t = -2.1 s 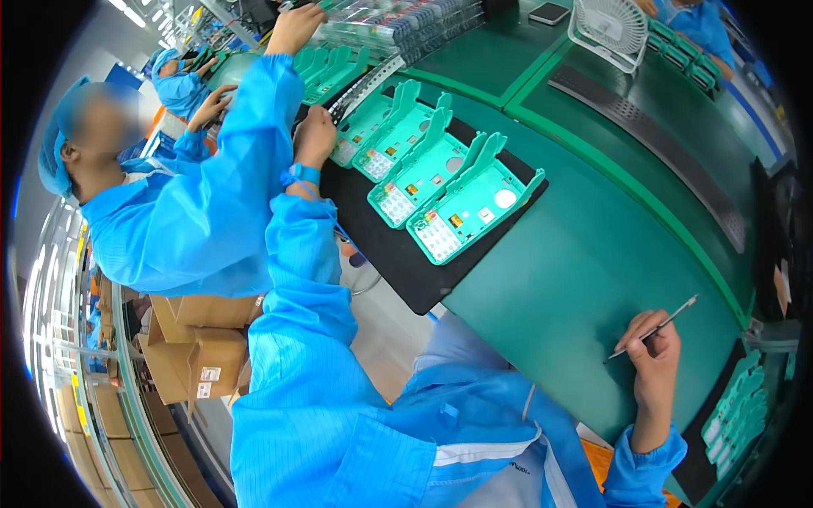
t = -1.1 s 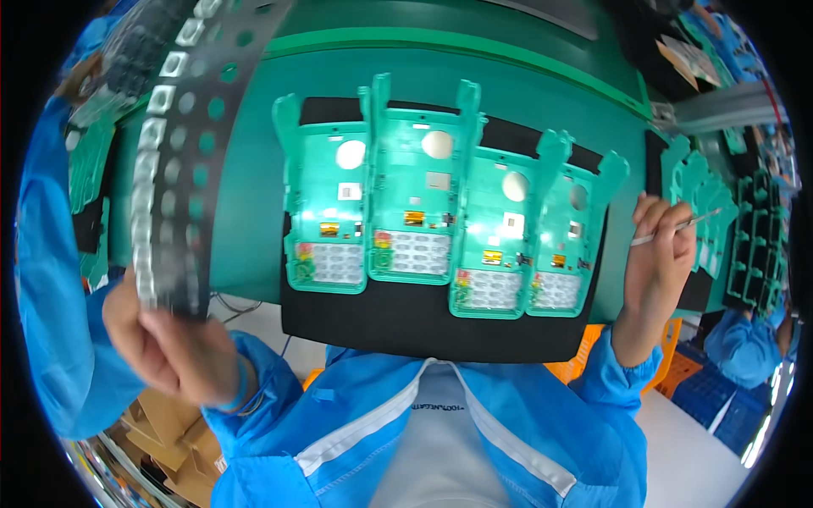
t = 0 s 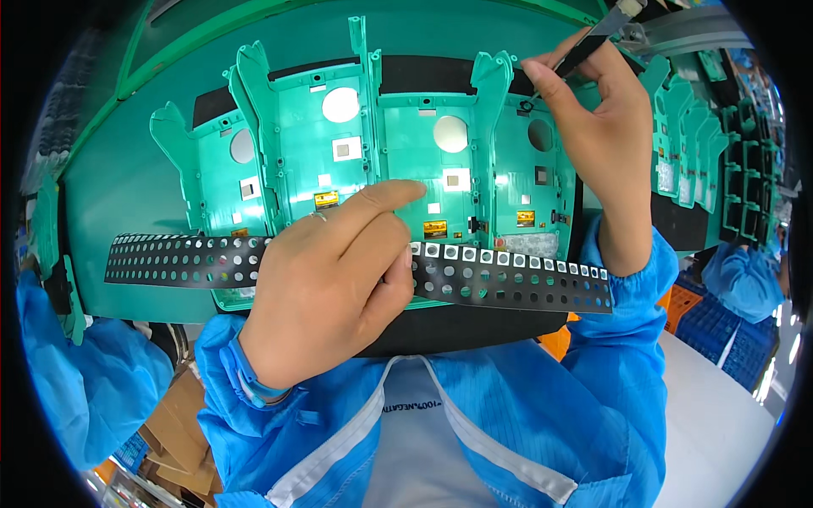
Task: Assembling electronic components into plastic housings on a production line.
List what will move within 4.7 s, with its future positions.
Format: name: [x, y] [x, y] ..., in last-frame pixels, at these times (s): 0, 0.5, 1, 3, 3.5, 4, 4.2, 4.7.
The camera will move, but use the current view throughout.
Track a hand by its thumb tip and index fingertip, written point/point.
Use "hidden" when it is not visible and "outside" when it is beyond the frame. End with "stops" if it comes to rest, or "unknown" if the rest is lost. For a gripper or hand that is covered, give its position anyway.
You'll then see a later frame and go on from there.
metal tweezers: [584, 47] [573, 48] [571, 52] [577, 60] [714, 91] [467, 127] [467, 135] [482, 194]
black perforated strip of adhesive pads: [381, 269] [384, 269] [387, 268] [388, 268] [410, 245] [261, 247] [256, 249] [252, 249]
left hand: [386, 251]/[389, 251] [386, 249]/[389, 249] [386, 246]/[389, 245] [389, 244]/[389, 246] [377, 245]/[380, 234] [355, 228]/[364, 213] [352, 230]/[361, 221] [355, 236]/[360, 231]
right hand: [531, 70]/[546, 64] [525, 70]/[537, 59] [528, 69]/[546, 61] [539, 71]/[557, 59] [683, 90]/[669, 70] [387, 200]/[406, 160] [384, 208]/[405, 164] [390, 236]/[414, 203]

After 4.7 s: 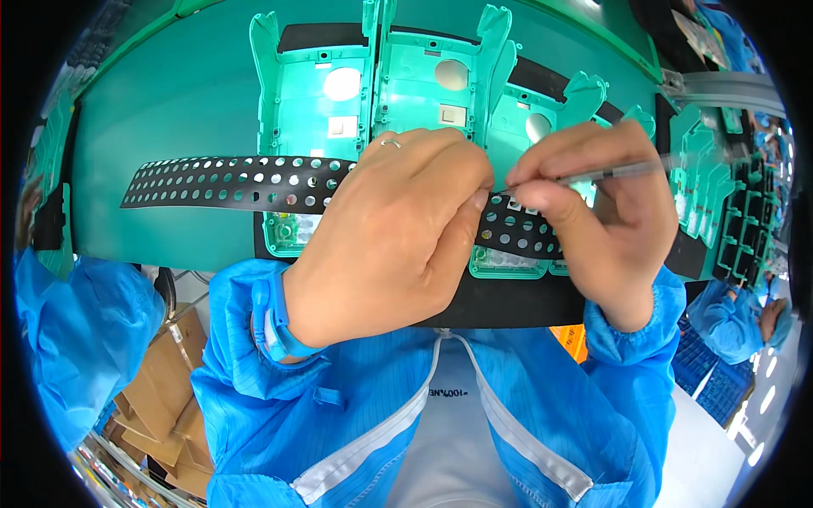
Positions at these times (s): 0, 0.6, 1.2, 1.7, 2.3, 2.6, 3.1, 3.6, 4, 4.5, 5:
metal tweezers: [603, 174] [657, 202] [583, 48] [582, 53] [632, 49] [562, 93] [530, 101] [518, 273] outside outside outside
black perforated strip of adhesive pads: [343, 185] [350, 246] [409, 200] [411, 201] [398, 203] [342, 195] [297, 190] [270, 188] [296, 184] stops
left hand: [462, 193]/[475, 188] [397, 237]/[418, 217] [380, 187]/[384, 180] [385, 186]/[388, 180] [376, 177]/[384, 176] [388, 168]/[400, 165] [395, 172]/[397, 172] [350, 162]/[356, 155] [340, 156]/[350, 145] [337, 154]/[347, 146] [334, 160]/[348, 145]
right hand: [512, 195]/[547, 170] [553, 195]/[586, 170] [535, 63]/[550, 61] [537, 64]/[548, 57] [581, 53]/[604, 42] [499, 135]/[502, 106] [441, 143]/[464, 111] [411, 218]/[438, 171] [449, 8]/outside [441, 4]/outside [451, 15]/outside

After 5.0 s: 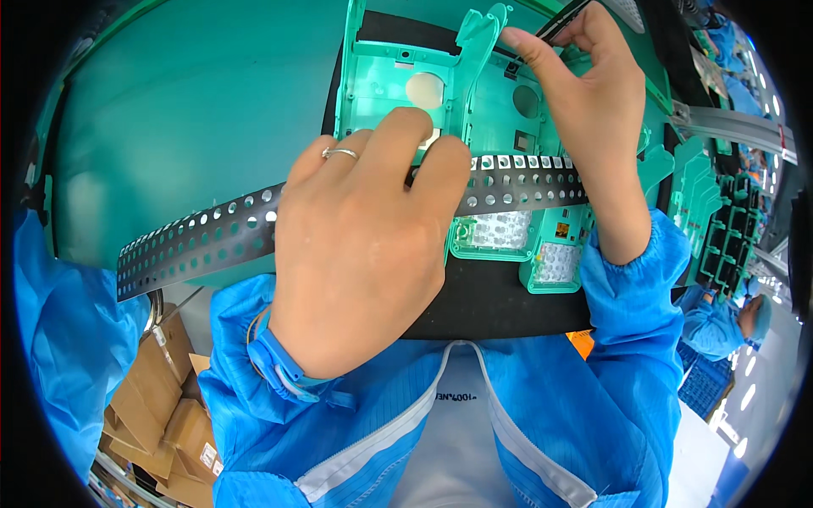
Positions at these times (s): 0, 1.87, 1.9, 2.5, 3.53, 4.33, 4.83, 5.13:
metal tweezers: [559, 22] outside outside outside [736, 103] [653, 243] [691, 189] [692, 182]
black perforated strip of adhesive pads: [362, 197] [287, 215] [285, 214] [275, 215] [340, 238] [253, 70] outside outside
black tray with four green housings: [495, 184] [495, 184] [495, 184] [495, 184] [495, 184] [518, 211] [529, 215] [551, 226]
left hand: [411, 177]/[432, 164] [382, 186]/[390, 169] [383, 186]/[388, 170] [380, 188]/[369, 177] [372, 238]/[338, 203] [266, 235]/[249, 156] [303, 80]/[365, 10] [434, 23]/[475, 17]
right hand: [527, 38]/[554, 28] outside [424, 0]/outside [391, 10]/[421, 5] [767, 115]/[746, 77] [637, 252]/[632, 244] [683, 223]/[660, 184] [678, 187]/[654, 164]

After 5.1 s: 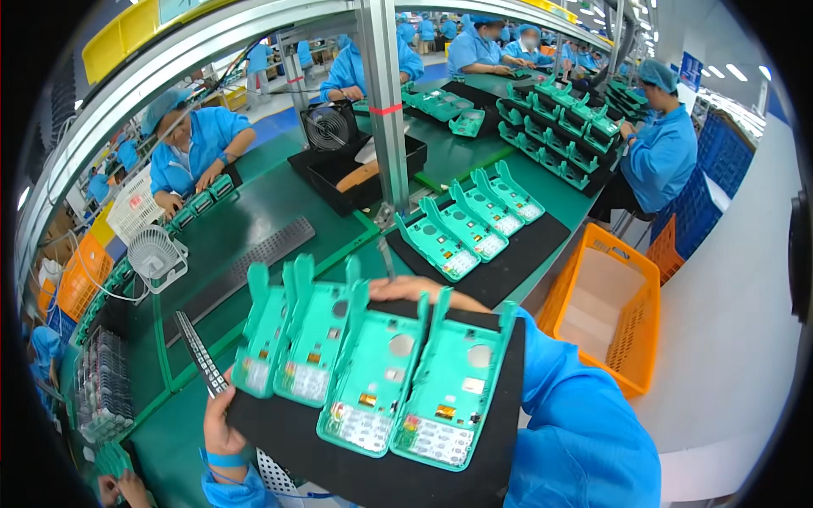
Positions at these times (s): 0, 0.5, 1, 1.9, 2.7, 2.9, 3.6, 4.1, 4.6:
metal tweezers: [387, 263] [495, 252] [565, 244] [293, 368] [276, 400] [277, 398] [352, 507] [318, 306] [367, 282]
black perforated strip of adhesive pads: [207, 368] [161, 435] [147, 467] [297, 458] [279, 478] [277, 475] [295, 462] [277, 457] [242, 449]
black tray with four green housings: [375, 387] [520, 266] [496, 237] [437, 278] stops
left hand: [225, 389]/[237, 368] [165, 437]/[188, 435] [176, 493]/[168, 482] [285, 458]/[284, 456] [284, 456]/[284, 455] [285, 453]/[286, 453] [287, 453]/[287, 452] [258, 472]/[259, 470] [238, 485]/[240, 484]
right hand: [376, 288]/[358, 302] [597, 238]/[597, 223] [553, 239]/[565, 226] [279, 325]/[283, 364] [283, 438]/[279, 421] [284, 437]/[279, 420] [317, 483]/[321, 479] [311, 320]/[316, 316] [359, 287]/[367, 289]

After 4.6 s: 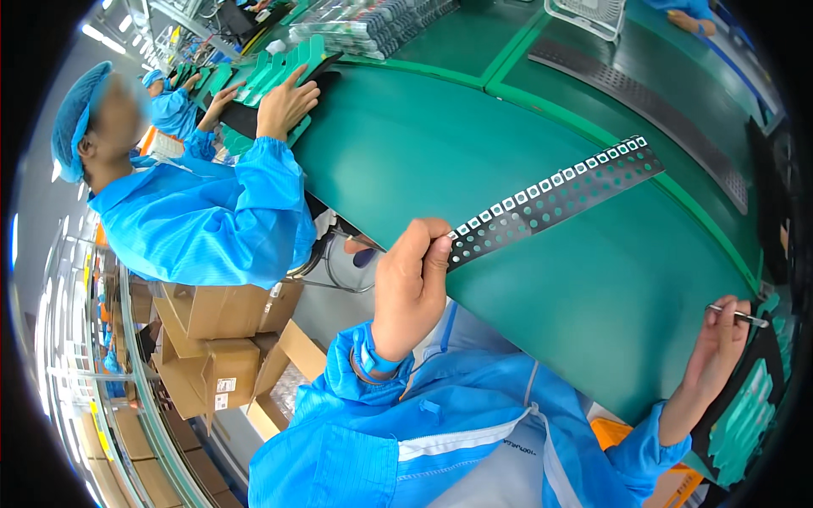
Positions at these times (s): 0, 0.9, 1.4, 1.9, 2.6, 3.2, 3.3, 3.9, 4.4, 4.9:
metal tweezers: [737, 315] [687, 235] [651, 262] [520, 183] [590, 91] [538, 88] [539, 92] [532, 90] [521, 90] [519, 52]
black perforated strip of adhesive pads: [508, 222] [538, 301] [328, 118] [336, 135] [357, 202] [432, 172] [432, 171] [430, 169] [428, 167] [415, 162]
black tray with four green housings: [277, 86] [277, 86] [415, 170] [398, 156] [435, 184] stops
left hand: [444, 235]/[447, 235] [465, 260]/[472, 266] [308, 101]/[312, 102] [316, 142]/[327, 148] [325, 178]/[330, 172] [394, 164]/[398, 158] [396, 158]/[397, 157] [397, 158]/[397, 157] [396, 155]/[399, 153] [384, 151]/[389, 151]
right hand: [732, 307]/[729, 315] [678, 227]/[679, 238] [627, 262]/[639, 271] [500, 185]/[518, 196] [565, 94]/[574, 96] [517, 105]/[527, 101] [520, 108]/[530, 103] [516, 106]/[522, 103] [506, 104]/[514, 88] [506, 74]/[516, 72]

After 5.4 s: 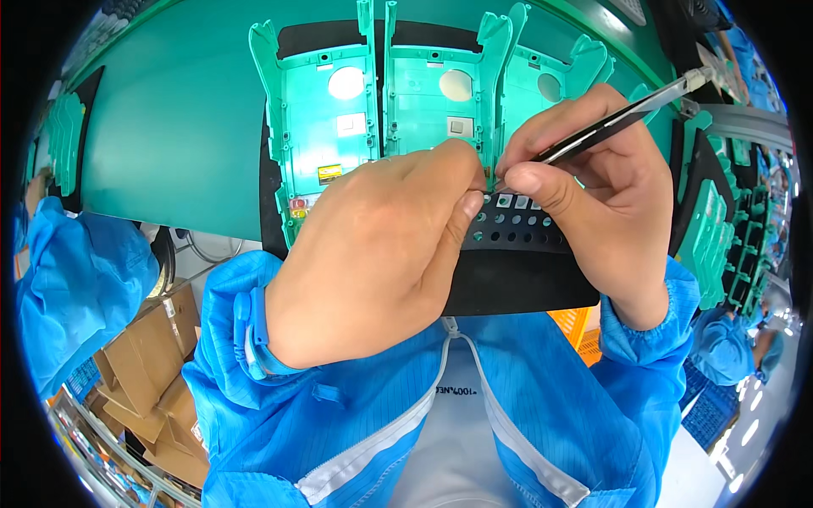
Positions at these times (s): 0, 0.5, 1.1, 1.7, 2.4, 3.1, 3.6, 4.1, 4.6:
metal tweezers: [600, 130] [572, 224] [615, 17] [576, 15] [561, 12] [503, 85] [501, 134] outside outside
black perforated strip of adhesive pads: [502, 222] [474, 219] [524, 177] [467, 186] [465, 186] [409, 201] [400, 210] [413, 165] [404, 168]
left hand: [462, 197]/[464, 193] [459, 190]/[460, 193] [400, 223]/[419, 198] [349, 172]/[353, 166] [345, 181]/[349, 169] [366, 190]/[367, 183] [363, 191]/[362, 191] [320, 168]/[333, 155] [316, 171]/[326, 160]
right hand: [505, 179]/[533, 141] [486, 202]/[518, 181] [560, 30]/[568, 25] [533, 29]/[548, 18] [537, 27]/[566, 26] [401, 171]/[425, 123] [390, 196]/[414, 168] [429, 20]/[451, 19] [427, 19]/[452, 16]

